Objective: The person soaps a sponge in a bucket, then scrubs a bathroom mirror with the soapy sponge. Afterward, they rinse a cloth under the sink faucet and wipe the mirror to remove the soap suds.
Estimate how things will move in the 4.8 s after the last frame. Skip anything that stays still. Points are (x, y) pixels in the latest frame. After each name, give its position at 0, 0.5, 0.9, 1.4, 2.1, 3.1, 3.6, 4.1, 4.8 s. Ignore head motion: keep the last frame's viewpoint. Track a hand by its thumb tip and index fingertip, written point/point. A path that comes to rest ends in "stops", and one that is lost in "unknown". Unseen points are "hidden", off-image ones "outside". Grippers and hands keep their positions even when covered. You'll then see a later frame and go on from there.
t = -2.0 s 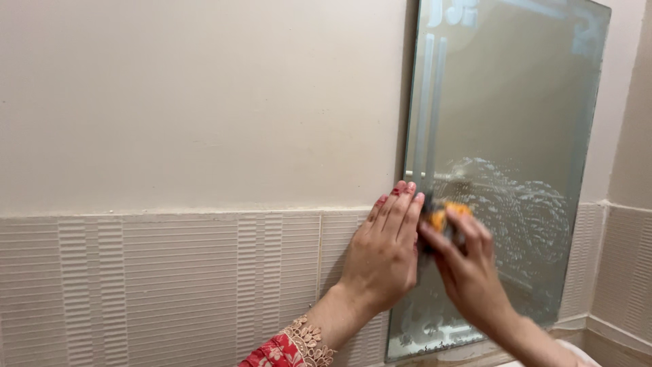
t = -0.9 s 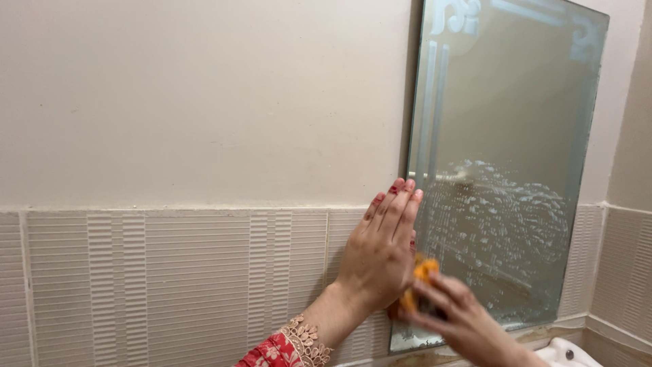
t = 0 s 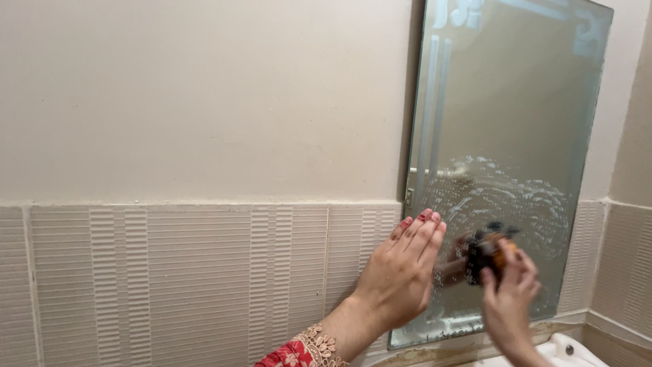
orange and dark gray scrubbing sponge: (493, 252) (480, 204) (456, 229) (448, 58) (462, 159) (480, 119) (525, 154) (503, 109) (485, 175)
left hand: (424, 265)/(436, 223) (433, 260)/(442, 217) (431, 248)/(441, 204) (412, 177)/(425, 128) (436, 175)/(447, 130) (444, 178)/(455, 126) (444, 182)/(453, 127) (445, 183)/(453, 125) (459, 185)/(465, 129)
right hand: (487, 275)/(501, 246) (474, 229)/(485, 198) (440, 264)/(433, 239) (447, 88)/(446, 47) (445, 190)/(442, 163) (482, 146)/(481, 115) (521, 168)/(533, 141) (500, 132)/(505, 101) (486, 206)/(486, 177)

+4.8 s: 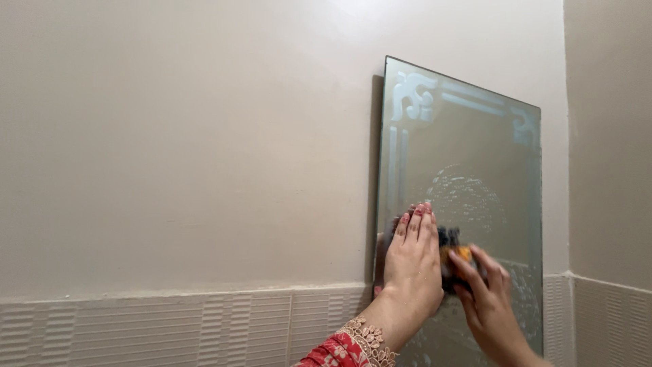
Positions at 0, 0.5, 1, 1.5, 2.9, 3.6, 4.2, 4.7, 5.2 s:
orange and dark gray scrubbing sponge: (455, 257) (529, 216) (501, 273) (534, 240) (475, 253) (529, 185) (470, 141) (521, 174) (459, 126)
left hand: (430, 271)/(429, 213) (448, 268)/(445, 215) (449, 266)/(445, 215) (446, 263)/(445, 215) (444, 263)/(444, 215) (441, 266)/(441, 212) (440, 262)/(442, 208) (436, 261)/(440, 207) (432, 256)/(437, 207)
right hand: (461, 290)/(456, 259) (527, 223)/(539, 200) (497, 294)/(507, 266) (529, 248)/(542, 226) (478, 282)/(479, 253) (526, 192)/(542, 171) (475, 161)/(475, 132) (515, 180)/(530, 157) (463, 147)/(461, 116)

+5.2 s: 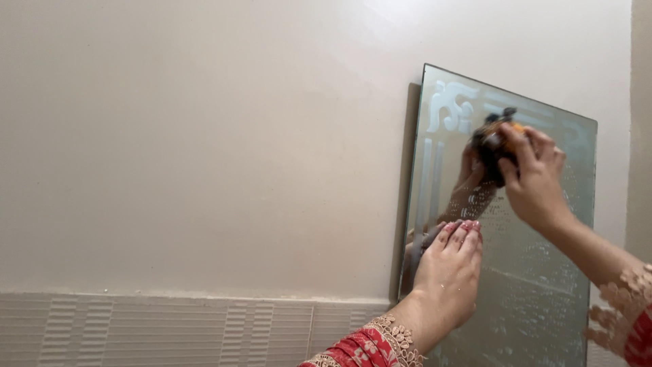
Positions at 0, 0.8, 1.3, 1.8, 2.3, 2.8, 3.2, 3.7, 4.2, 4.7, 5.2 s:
orange and dark gray scrubbing sponge: (502, 141) (518, 125) (446, 165) (476, 164) (554, 222) (547, 268) (520, 232) (557, 261) (564, 319) (579, 214) (574, 132)
left hand: (468, 279)/(476, 226) (453, 277)/(461, 221) (450, 286)/(455, 229) (454, 284)/(465, 229) (452, 284)/(465, 236) (460, 290)/(467, 239) (459, 290)/(473, 238) (463, 299)/(470, 249) (469, 304)/(480, 250) (472, 296)/(477, 248) (467, 270)/(472, 250)
right hand: (507, 164)/(505, 130) (514, 141)/(524, 108) (451, 197)/(437, 170) (485, 193)/(480, 161) (548, 228)/(565, 202) (543, 288)/(556, 255) (524, 259)/(527, 226) (551, 276)/(564, 247) (559, 332)/(573, 302) (576, 222)/(594, 199) (572, 142)/(587, 117)

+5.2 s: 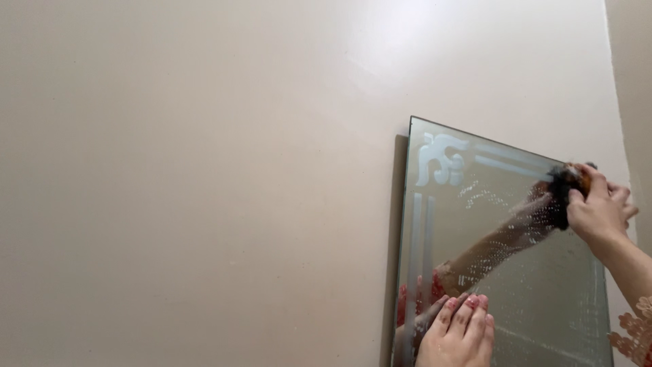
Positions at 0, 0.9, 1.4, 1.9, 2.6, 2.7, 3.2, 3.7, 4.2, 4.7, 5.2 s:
orange and dark gray scrubbing sponge: (576, 187) (535, 271) (534, 208) (455, 164) (434, 232) (435, 202) (423, 257) (534, 224) (434, 283) (552, 305) (488, 318)
left hand: (479, 341)/(482, 316) outside/(480, 316) (460, 356)/(468, 293) (456, 361)/(462, 293) (457, 366)/(469, 312) (458, 365)/(468, 312) outside/(464, 330) outside/(484, 335) outside outside outside
right hand: (575, 197)/(587, 173) (543, 300)/(544, 264) (530, 228)/(539, 195) (461, 188)/(452, 154) (440, 270)/(419, 245) (440, 233)/(422, 207) (437, 302)/(406, 281) (528, 246)/(528, 211) (446, 330)/(424, 302) (545, 325)/(553, 290) (503, 356)/(485, 322)

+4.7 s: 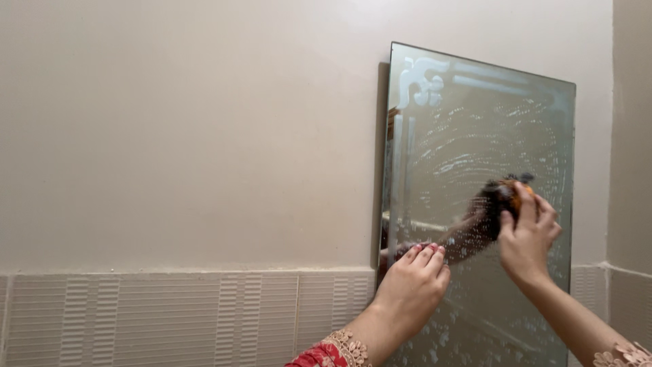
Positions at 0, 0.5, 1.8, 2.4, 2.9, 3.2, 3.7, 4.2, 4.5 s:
orange and dark gray scrubbing sponge: (514, 199) (457, 211) (475, 230) (545, 234) (499, 195) (548, 212) (464, 166) (502, 141) (454, 141)
left hand: (430, 285)/(440, 262) (434, 292)/(443, 269) (434, 290)/(455, 236) (435, 287)/(455, 237) (436, 288)/(452, 235) (437, 289)/(450, 238) (439, 294)/(448, 234) (445, 294)/(454, 229) (448, 280)/(452, 229)
right hand: (506, 215)/(517, 187) (466, 239)/(453, 214) (482, 256)/(479, 227) (539, 246)/(553, 223) (501, 217)/(499, 189) (539, 220)/(555, 197) (475, 190)/(465, 163) (499, 159)/(502, 129) (471, 165)/(459, 140)

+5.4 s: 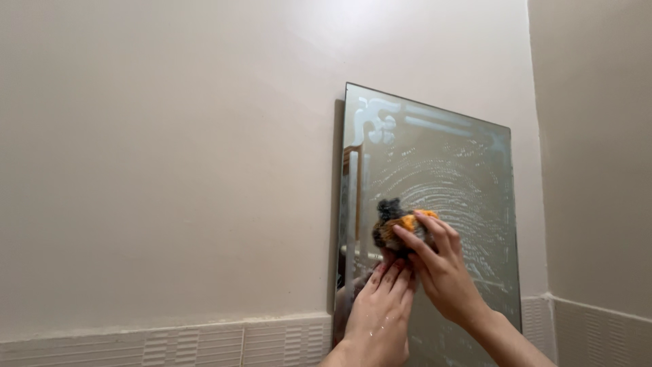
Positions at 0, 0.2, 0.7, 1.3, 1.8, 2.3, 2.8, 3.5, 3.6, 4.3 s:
orange and dark gray scrubbing sponge: (400, 227) (460, 229) (429, 244) (505, 299) (429, 299) (496, 312) (445, 317) (436, 351) (440, 351) (442, 356)
left hand: (402, 328)/(406, 273) (400, 327)/(408, 270) (397, 326)/(417, 263) (393, 333)/(411, 275) (391, 343)/(411, 279) (395, 356)/(408, 296) (440, 360)/(421, 303) outside/(421, 312) outside/(419, 312) outside/(415, 320)
right hand: (417, 253)/(403, 228) (464, 249)/(463, 220) (436, 275)/(433, 246) (500, 305)/(515, 285) (422, 330)/(415, 301) (490, 326)/(504, 300) (451, 348)/(442, 318) outside outside outside/(436, 364)

